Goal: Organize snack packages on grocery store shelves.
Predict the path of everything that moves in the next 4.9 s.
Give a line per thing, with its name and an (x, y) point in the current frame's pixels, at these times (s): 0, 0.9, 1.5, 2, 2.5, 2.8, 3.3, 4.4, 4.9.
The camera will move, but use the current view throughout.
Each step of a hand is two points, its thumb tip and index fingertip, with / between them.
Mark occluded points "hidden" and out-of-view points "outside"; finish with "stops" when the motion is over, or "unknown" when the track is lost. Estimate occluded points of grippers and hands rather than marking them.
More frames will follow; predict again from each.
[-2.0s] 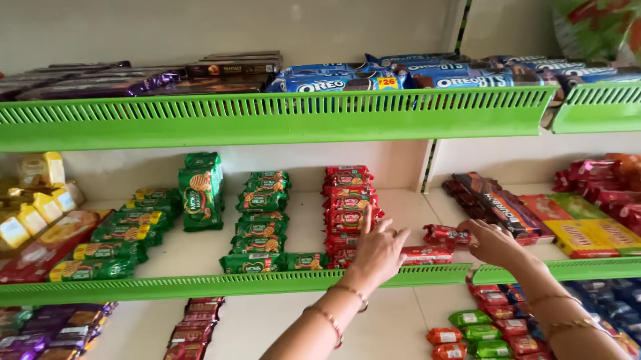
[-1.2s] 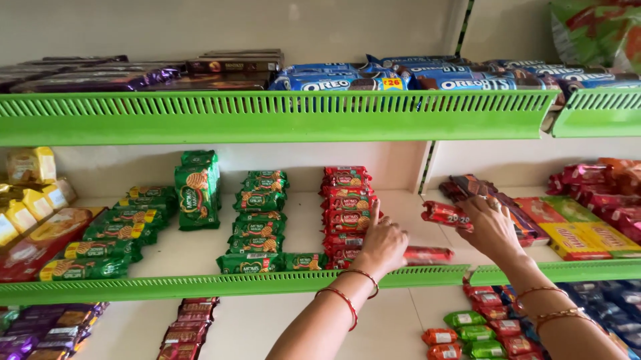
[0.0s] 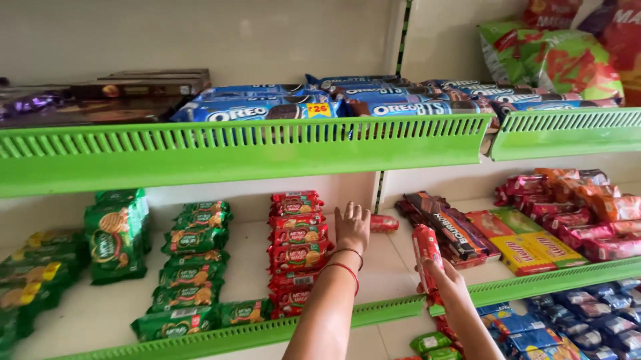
red 20-20 biscuit pack: (428, 256) (430, 257) (417, 244) (380, 277) (374, 282) (373, 284) (368, 284) (382, 293) (382, 293)
red 20-20 biscuit pack: (375, 223) (408, 268) (367, 232) (339, 244) (341, 254) (343, 257) (344, 260) (372, 249) (373, 247)
left hand: (362, 225)/(365, 209) (417, 287)/(400, 273) (350, 225)/(351, 240) (308, 237)/(317, 243) (312, 245)/(320, 250) (315, 250)/(323, 254) (317, 253)/(327, 257) (364, 246)/(351, 253) (360, 237)/(336, 238)
right hand: (429, 262)/(421, 264) (431, 254)/(423, 261) (435, 248)/(430, 242) (400, 262)/(395, 262) (399, 289)/(391, 273) (396, 276)/(397, 273) (386, 275)/(389, 275) (404, 272)/(392, 259) (398, 241)/(393, 250)

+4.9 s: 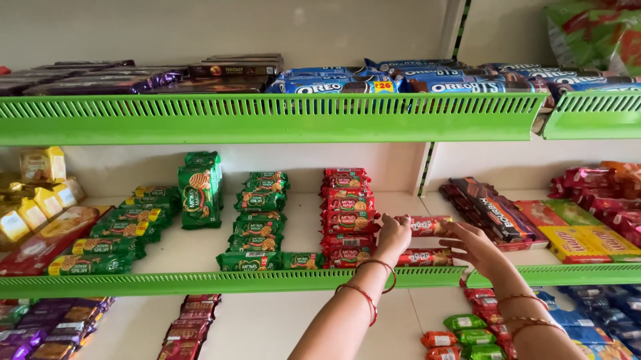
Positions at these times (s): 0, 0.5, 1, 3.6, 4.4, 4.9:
red 20-20 biscuit pack: (421, 226) (429, 240) (426, 244) hidden (422, 253) (422, 253)
left hand: (407, 216)/(383, 216) (430, 235)/(404, 233) (438, 262)/(422, 234) unknown
right hand: (447, 222)/(441, 230) (437, 235)/(438, 235) (432, 255)/(428, 240) (256, 284)/(258, 260) (363, 234)/(374, 209) (361, 238)/(370, 215)

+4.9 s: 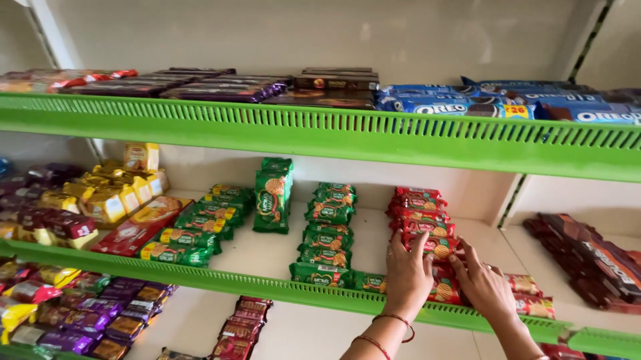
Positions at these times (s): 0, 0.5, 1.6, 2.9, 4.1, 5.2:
long brown and purple Bourbon packs: (598, 255) (598, 255) (598, 255) (598, 255) (598, 255) (566, 257)
left hand: (431, 257)/(425, 231) (441, 259)/(429, 231) (444, 292)/(431, 240) (425, 279)/(414, 253) (507, 272)/(505, 249) (533, 264)/(515, 259)
right hand: (456, 262)/(466, 238) (466, 274)/(466, 253) (463, 267)/(473, 253) unknown

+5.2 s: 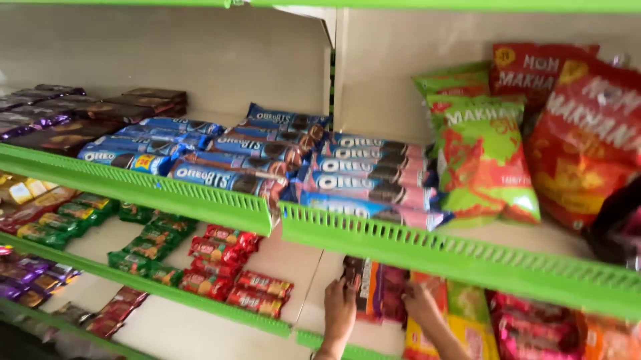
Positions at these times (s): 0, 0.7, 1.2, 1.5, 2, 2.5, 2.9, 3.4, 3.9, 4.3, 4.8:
long brown and purple Bourbon packs: (369, 288) (365, 312) (374, 333) (373, 345) (385, 347) outside (338, 346) (340, 349) (344, 348) outside outside
maroon Dark Fantasy Bourbon pack: hidden (383, 325) (383, 325) (383, 325) (387, 300) (357, 306) (357, 304) (359, 305) (361, 303) (370, 303) (381, 293)
left hand: (350, 289)/(343, 282) (347, 294)/(338, 288) (355, 304)/(334, 301) (349, 311)/(331, 308) (367, 312)/(342, 283) (311, 308)/(296, 276) (318, 300)/(308, 275) (317, 299)/(309, 276) (316, 299)/(311, 279) (351, 299)/(345, 274) (361, 342)/(348, 308)
right hand: (404, 297)/(404, 286) (380, 312)/(383, 294) (376, 336)/(371, 314) (378, 341)/(373, 326) (388, 306)/(391, 283) (375, 318)/(372, 289) (378, 315)/(373, 287) (376, 315)/(374, 284) (378, 312)/(376, 282) (380, 314)/(379, 280) (392, 303)/(399, 273)

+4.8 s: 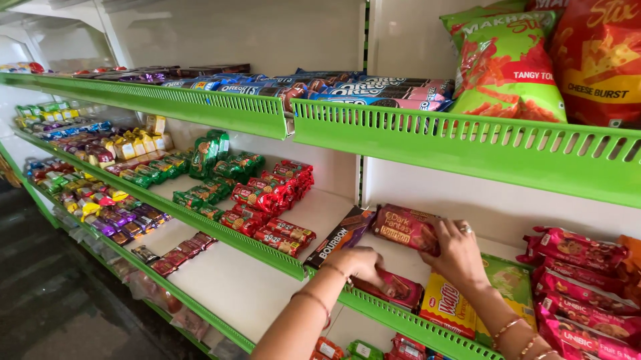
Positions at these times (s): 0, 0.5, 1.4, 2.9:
maroon Dark Fantasy Bourbon pack: (389, 288) (382, 257) (376, 271) (396, 282)
maroon Dark Fantasy Bourbon pack: (408, 229) (411, 233) (392, 256) (403, 261)
left hand: (388, 294)/(378, 266) (374, 254)/(379, 239) (372, 263)/(377, 251) (378, 284)/(380, 262)
right hand: (423, 255)/(433, 222) (426, 258)/(434, 220) (414, 282)/(407, 252) (410, 301)/(411, 274)

